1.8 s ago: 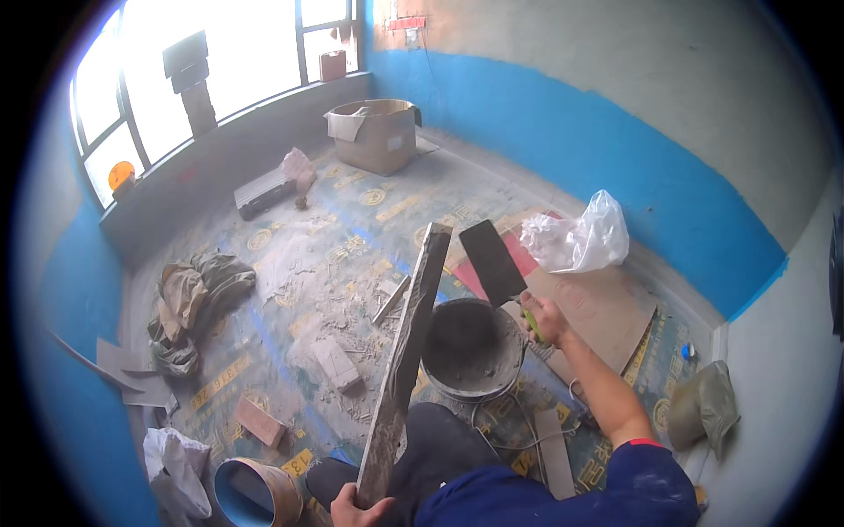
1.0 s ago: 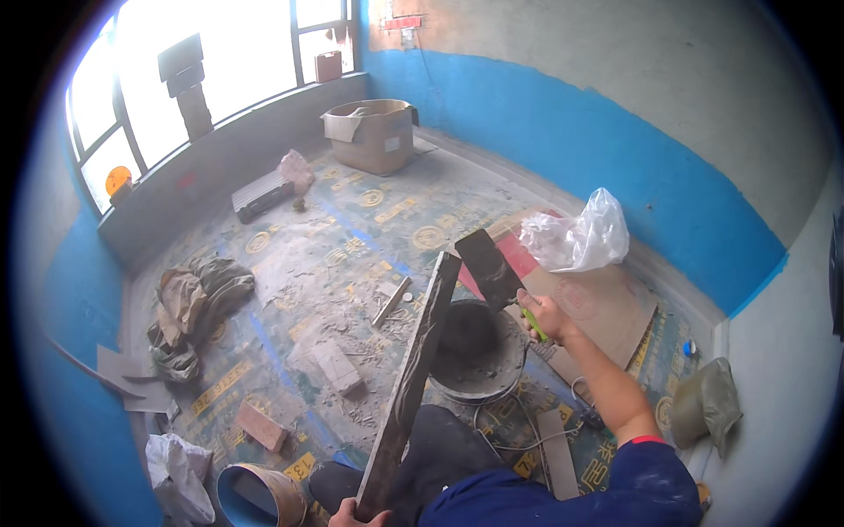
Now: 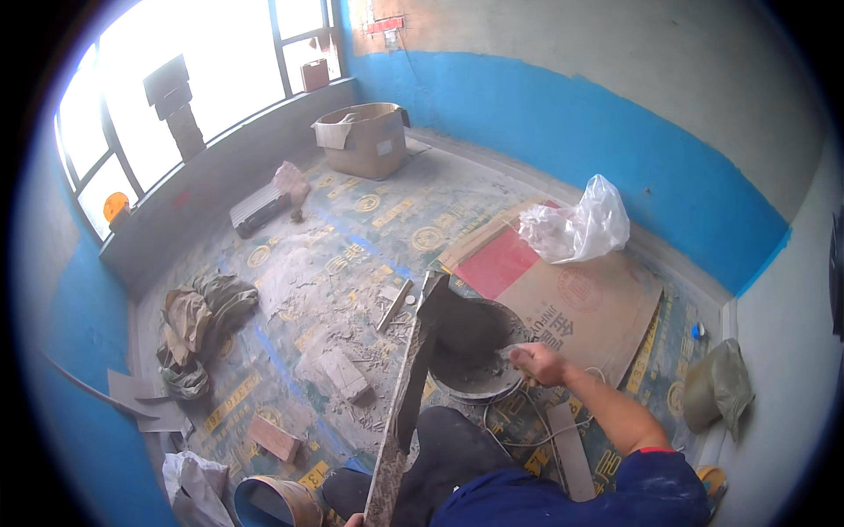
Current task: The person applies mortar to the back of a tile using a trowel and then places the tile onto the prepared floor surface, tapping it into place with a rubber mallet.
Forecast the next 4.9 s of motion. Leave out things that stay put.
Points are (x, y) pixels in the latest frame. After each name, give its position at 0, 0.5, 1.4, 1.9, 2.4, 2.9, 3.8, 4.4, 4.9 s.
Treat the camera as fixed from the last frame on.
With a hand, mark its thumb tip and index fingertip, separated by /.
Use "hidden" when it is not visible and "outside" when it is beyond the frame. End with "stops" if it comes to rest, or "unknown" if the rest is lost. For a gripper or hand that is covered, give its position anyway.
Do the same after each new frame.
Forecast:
long narrow tile strip: (406, 399) (406, 408) (424, 417) (401, 459) (411, 470) (402, 484) (420, 411) (418, 406) (405, 402)
trowel with green handle: (475, 336) (498, 280) (507, 301) (491, 327) (468, 297) (444, 377) (460, 370) (449, 386) (499, 315)
left hand: outside/(375, 523) outside outside outside outside outside/(374, 523) (410, 506)/(397, 498) (404, 513)/(392, 503) outside/(385, 520)
right hand: (515, 351)/(516, 364) (523, 294)/(539, 313) (533, 307)/(550, 327) (531, 332)/(550, 343) (498, 304)/(522, 301) (484, 372)/(506, 361) (500, 396)/(494, 404) (490, 406)/(496, 418) (516, 322)/(520, 342)

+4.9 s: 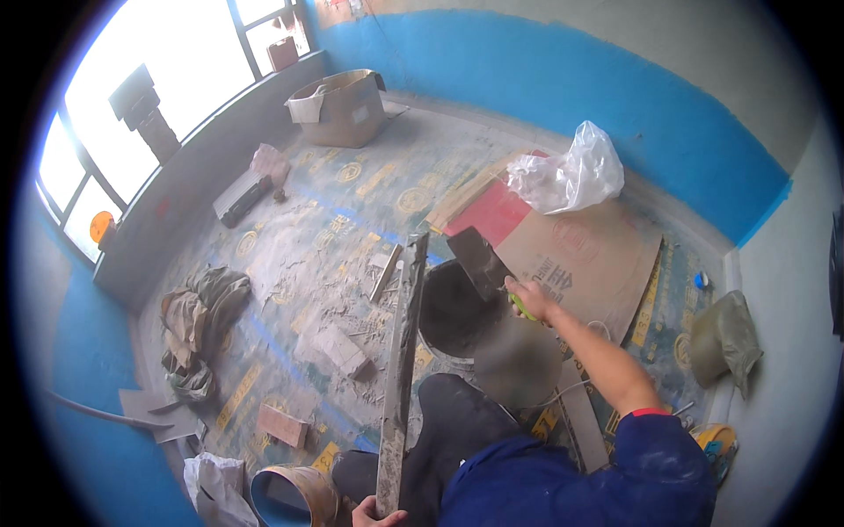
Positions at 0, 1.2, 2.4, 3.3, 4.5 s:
long narrow tile strip: (400, 375) (341, 373) (405, 315) (397, 335) (376, 405)
trowel with green handle: (489, 274) (463, 305) (476, 288) (453, 334) (483, 314)
left hand: (402, 512)/(392, 500) (352, 441)/(362, 438) (383, 270)/(398, 276) (364, 266)/(379, 267) (353, 376)/(372, 378)
right hand: (507, 280)/(514, 301) (491, 321)/(489, 334) (502, 317)/(507, 299) (481, 361)/(475, 344) (489, 317)/(497, 327)

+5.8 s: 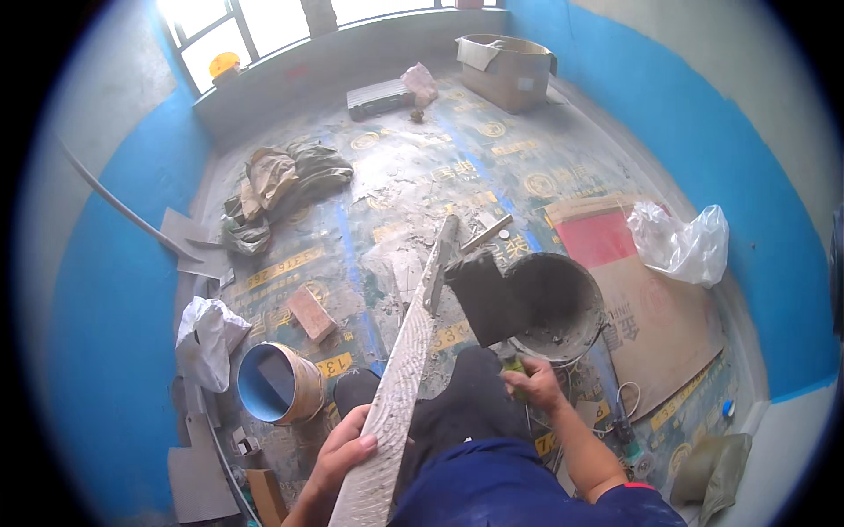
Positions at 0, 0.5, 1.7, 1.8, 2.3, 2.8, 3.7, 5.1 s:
long narrow tile strip: (405, 369) (405, 373) (413, 340) (413, 342) (449, 352) (417, 355) (429, 339) (443, 351)
trowel with green handle: (491, 314) (492, 358) (550, 311) (546, 313) (521, 335) (596, 375) (560, 321) (594, 377)
left hand: (372, 439)/(391, 412) (369, 410)/(403, 391) (325, 386)/(385, 371) (333, 387)/(389, 375) (402, 378)/(454, 371) (361, 381)/(403, 365) (348, 367)/(419, 366) (423, 385)/(456, 359)
right hand: (506, 376)/(504, 374) (517, 413)/(518, 394) (583, 339)/(583, 337) (583, 348)/(579, 344) (545, 415)/(550, 390) (592, 415)/(598, 395) (599, 340)/(598, 339) (610, 442)/(620, 415)

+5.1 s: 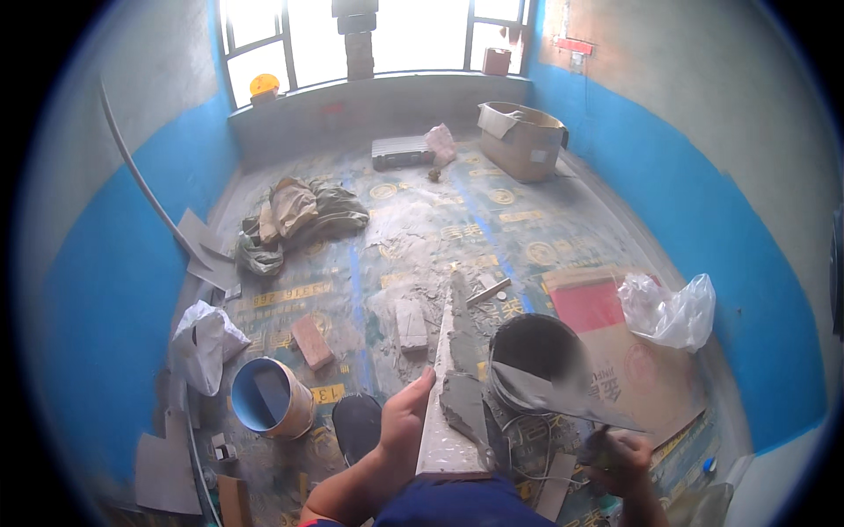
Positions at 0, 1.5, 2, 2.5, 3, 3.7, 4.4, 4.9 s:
long narrow tile strip: (455, 362) (559, 412) (527, 402) (523, 406) (524, 399) (535, 395) (546, 383) (538, 376)
trowel with green handle: (574, 411) (670, 518) (662, 493) (625, 432) (631, 501) (639, 518) (592, 465) (565, 410)
left hand: (436, 387)/(463, 370) (554, 421)/(571, 420) (525, 424)/(545, 418) (505, 425)/(531, 415) (513, 420)/(540, 410) (541, 420)/(559, 411) (561, 456)/(579, 421) (568, 458)/(585, 420)

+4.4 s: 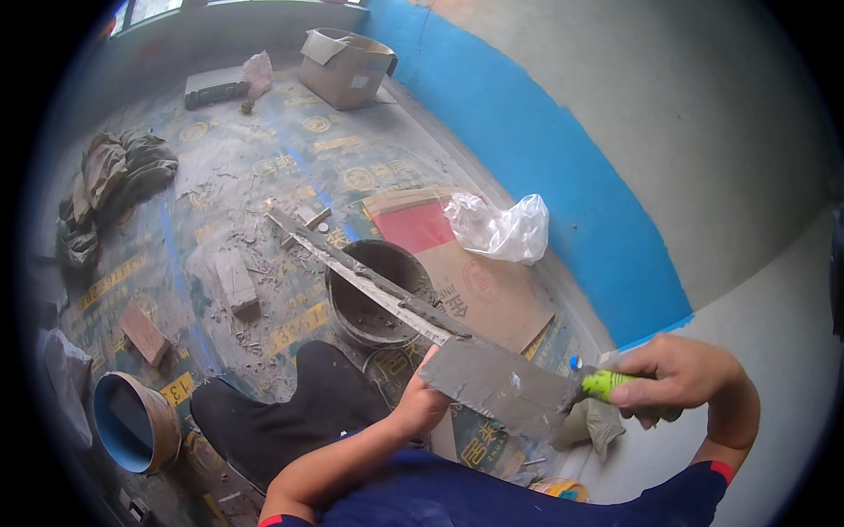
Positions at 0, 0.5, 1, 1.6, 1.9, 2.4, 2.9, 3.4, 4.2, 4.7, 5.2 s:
long narrow tile strip: (415, 314) (402, 307) (393, 303) (395, 313) (396, 313) (388, 312) (390, 319) (383, 314) (372, 318) (301, 357) (224, 343)
trowel with green handle: (525, 387) (472, 338) (413, 316) (368, 292) (356, 302) (342, 250) (318, 278) (301, 241) (340, 247) (425, 268) (432, 301)
left hand: (463, 387)/(465, 346) (471, 386)/(470, 343) (470, 389)/(474, 344) (467, 395)/(468, 339) (472, 394)/(472, 343) (468, 402)/(473, 350) (466, 409)/(474, 358) (469, 412)/(475, 360) (462, 409)/(465, 371) (274, 400)/(309, 384) (195, 433)/(182, 399)
right hand: (618, 392)/(601, 394) (548, 343)/(564, 362) (482, 311)/(498, 331) (413, 283)/(433, 300) (389, 295)/(406, 306) (363, 236)/(373, 248) (342, 272)/(356, 282) (318, 234)/(329, 239) (351, 217)/(351, 232) (449, 276)/(450, 284) (421, 345)/(424, 337)

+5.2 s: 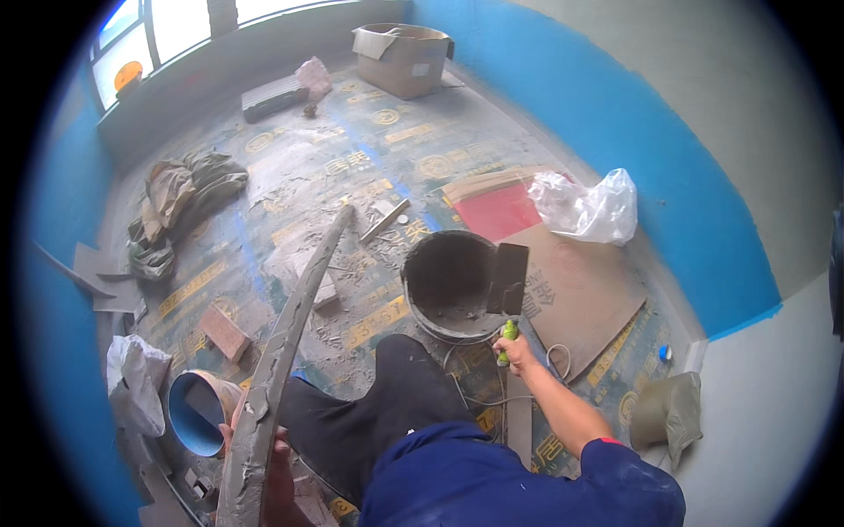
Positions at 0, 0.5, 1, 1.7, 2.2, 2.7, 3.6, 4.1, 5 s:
long narrow tile strip: (280, 356) (259, 359) (258, 352) (246, 328) (262, 334) (282, 377) (321, 395) (307, 417) (281, 412)
trowel with green handle: (508, 294) (560, 239) (492, 326) (352, 270) (326, 333) (346, 210) (312, 277) (299, 387) (338, 389)
left hand: (248, 437)/(241, 406) (242, 438)/(223, 424) (233, 445)/(196, 425) (175, 472)/(170, 410) (184, 481)/(187, 429) outside/(258, 508) outside outside outside/(280, 516)
right hand: (496, 341)/(499, 332) (534, 302)/(538, 299) (510, 348)/(510, 367) (367, 275)/(358, 300) (356, 349)/(353, 374) (374, 221)/(385, 226) (340, 236)/(352, 238) (304, 316)/(326, 317) (413, 406)/(381, 392)

